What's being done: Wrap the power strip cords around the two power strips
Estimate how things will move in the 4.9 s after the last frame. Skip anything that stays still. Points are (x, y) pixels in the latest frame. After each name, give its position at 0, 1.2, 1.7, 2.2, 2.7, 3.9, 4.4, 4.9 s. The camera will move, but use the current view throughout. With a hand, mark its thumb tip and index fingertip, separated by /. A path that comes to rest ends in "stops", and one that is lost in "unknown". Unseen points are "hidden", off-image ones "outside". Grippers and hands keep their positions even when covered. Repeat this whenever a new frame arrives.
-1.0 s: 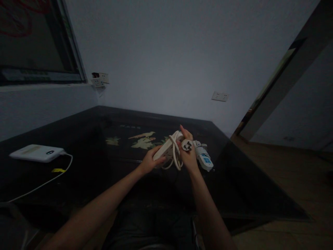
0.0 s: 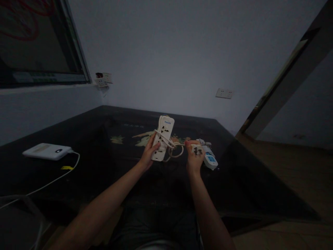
left hand: (160, 143)/(157, 132) (159, 145)/(157, 131) (159, 146)/(158, 132) (159, 146)/(159, 134) (161, 144)/(154, 128) (161, 143)/(158, 132) (159, 141)/(158, 135) (164, 156)/(159, 133)
right hand: (187, 141)/(187, 145) (180, 147)/(173, 147) (182, 149)/(177, 141) (191, 151)/(189, 138) (197, 149)/(197, 134) (190, 145)/(189, 139) (186, 144)/(186, 144) (190, 143)/(189, 144)

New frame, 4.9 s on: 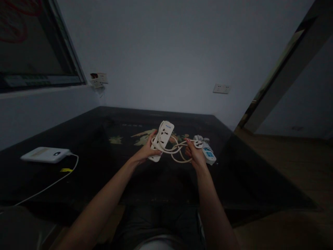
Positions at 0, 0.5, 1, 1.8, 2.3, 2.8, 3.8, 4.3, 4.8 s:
left hand: (162, 153)/(157, 131) (164, 151)/(159, 131) (167, 151)/(158, 132) (165, 150)/(156, 131) (164, 149)/(155, 131) (166, 151)/(157, 132) (166, 152)/(158, 133) (167, 153)/(161, 134) (168, 154)/(165, 136)
right hand: (187, 139)/(186, 140) (182, 142)/(184, 147) (174, 146)/(177, 146) (173, 139)/(174, 135) (174, 142)/(174, 136) (178, 155)/(179, 151) (181, 160)/(183, 154) (183, 163)/(184, 157) (187, 160)/(186, 156)

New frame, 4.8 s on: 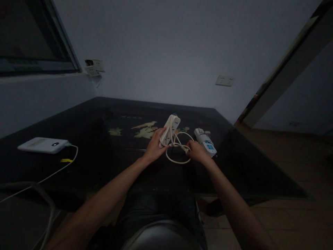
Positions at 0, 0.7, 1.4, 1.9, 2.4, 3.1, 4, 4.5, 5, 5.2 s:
cream power strip with cord: (170, 131) (166, 130) (166, 131) (161, 131) (157, 130) (159, 125) (164, 129) (170, 133) (165, 133) (163, 130)
left hand: (170, 146)/(166, 127) (168, 145)/(163, 127) (169, 144)/(162, 126) (166, 142)/(156, 125) (163, 138)/(153, 123) (164, 138)/(152, 118) (168, 142)/(157, 120) (171, 148)/(165, 126) (169, 144)/(158, 122) (166, 140)/(153, 118)
right hand: (188, 152)/(187, 148) (192, 150)/(187, 148) (190, 147)/(189, 147) (190, 149)/(186, 148) (188, 152)/(181, 148) (191, 150)/(187, 157) (202, 131)/(206, 127) (195, 115)/(193, 113) (174, 119)/(165, 118) (171, 131)/(163, 127)

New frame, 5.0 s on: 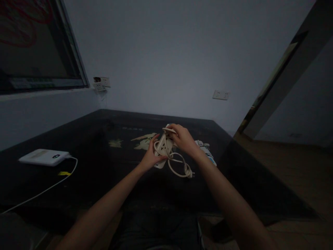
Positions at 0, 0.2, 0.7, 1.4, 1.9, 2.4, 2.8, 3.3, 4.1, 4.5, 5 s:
cream power strip with cord: (164, 147) (162, 143) (163, 146) (162, 148) (164, 148) (165, 148) (167, 156) (165, 161) (167, 160) (165, 162) (165, 163)
left hand: (168, 157)/(158, 135) (165, 153)/(153, 132) (166, 156)/(160, 138) (165, 156)/(159, 139) (165, 157)/(160, 138) (166, 158)/(161, 139) (169, 163)/(166, 147) (160, 159)/(160, 153) (180, 164)/(175, 149) (185, 170)/(176, 150) (180, 165)/(176, 153)
right hand: (173, 133)/(165, 131) (171, 144)/(163, 140) (179, 159)/(180, 148) (187, 165)/(186, 158) (182, 151)/(184, 147) (178, 146)/(181, 142) (181, 147)/(181, 149) (176, 149)/(177, 151) (176, 151)/(178, 152) stops

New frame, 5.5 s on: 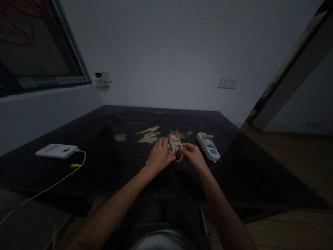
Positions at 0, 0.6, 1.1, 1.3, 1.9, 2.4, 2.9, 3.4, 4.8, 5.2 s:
cream power strip with cord: (168, 151) (163, 153) (161, 153) (164, 153) (152, 144) (130, 136) (129, 136) (127, 138) stops
white power strip with blue label and grey cord: (209, 147) (209, 147) (209, 147) (209, 147) (209, 147) (209, 147) (209, 147) (205, 143) (173, 134) (171, 136)
left hand: (173, 153)/(172, 141) (171, 156)/(170, 143) (154, 172)/(156, 144) (158, 166)/(160, 142) (149, 155)/(152, 142) (131, 143)/(130, 133) (130, 145)/(122, 129) (124, 136)/(126, 131) (179, 159)/(176, 142) (172, 152)/(171, 140)
right hand: (178, 149)/(178, 147) (173, 155)/(169, 148) (171, 167)/(166, 154) (171, 170)/(166, 155) (176, 168)/(174, 158) (175, 169)/(172, 167) (176, 170)/(172, 168) (207, 153)/(207, 147) (172, 140)/(184, 130) (175, 141)/(184, 131)

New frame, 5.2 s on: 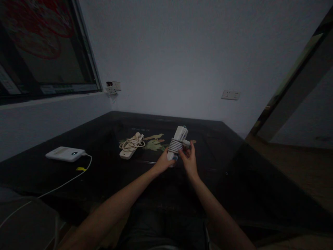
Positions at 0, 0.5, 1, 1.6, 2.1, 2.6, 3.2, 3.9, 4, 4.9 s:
white power strip with blue label and grey cord: (177, 145) (178, 144) (177, 150) (172, 139) (175, 146) (183, 158) (172, 139) (178, 155) (179, 158) (174, 143)
left hand: (176, 160)/(175, 148) (170, 155)/(170, 143) (167, 157)/(172, 146) (166, 149)/(164, 139) (165, 154)/(167, 143) (171, 165)/(175, 154) (166, 149)/(164, 141) (168, 161)/(172, 151) (168, 163)/(173, 152) (166, 152)/(166, 141)
right hand: (180, 150)/(188, 140) (184, 148)/(189, 145) (196, 146)/(194, 142) (189, 152)/(187, 151) (200, 150)/(196, 144) (202, 145)/(202, 141) (181, 160)/(179, 158) (207, 144)/(206, 141) (207, 144)/(207, 141) (187, 159)/(185, 159)

